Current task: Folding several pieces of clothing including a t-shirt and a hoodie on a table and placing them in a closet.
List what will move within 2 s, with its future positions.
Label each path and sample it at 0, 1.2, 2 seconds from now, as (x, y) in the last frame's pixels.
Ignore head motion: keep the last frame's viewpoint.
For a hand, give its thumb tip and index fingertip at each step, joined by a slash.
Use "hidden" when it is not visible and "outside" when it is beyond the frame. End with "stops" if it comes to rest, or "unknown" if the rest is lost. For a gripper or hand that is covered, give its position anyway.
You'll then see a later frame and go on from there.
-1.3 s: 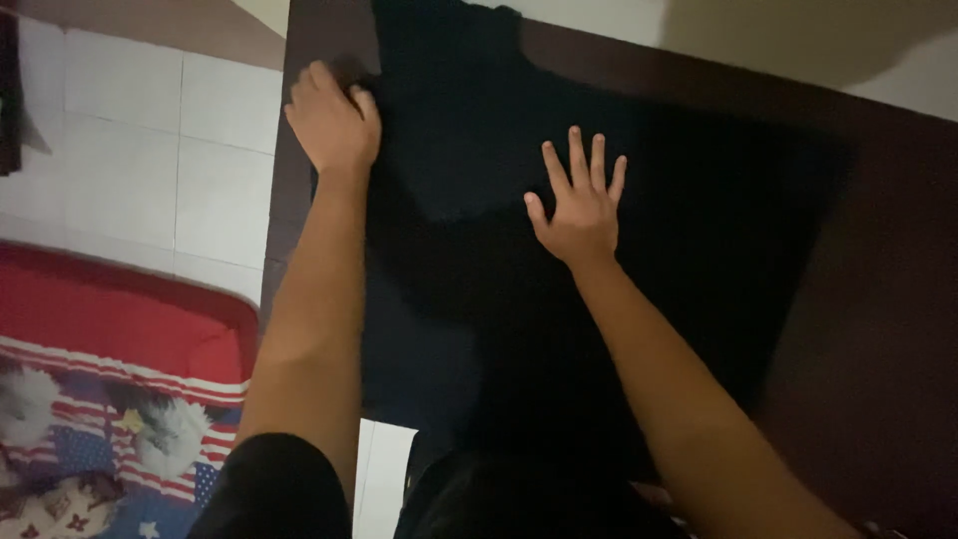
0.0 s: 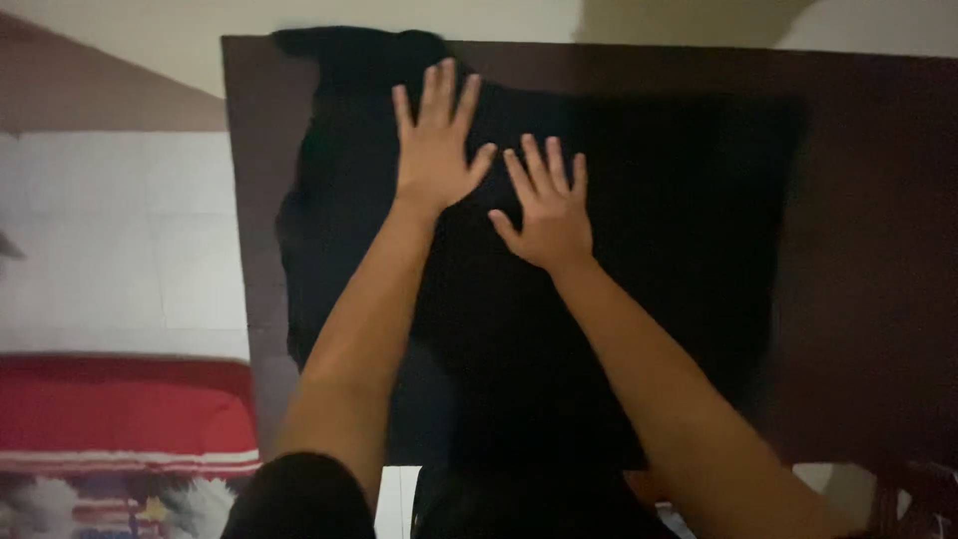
left hand: (486, 143)/(466, 78) (376, 168)/(321, 141) (582, 270)/(552, 217)
right hand: (496, 212)/(512, 155) (782, 176)/(801, 172) (767, 298)/(802, 284)

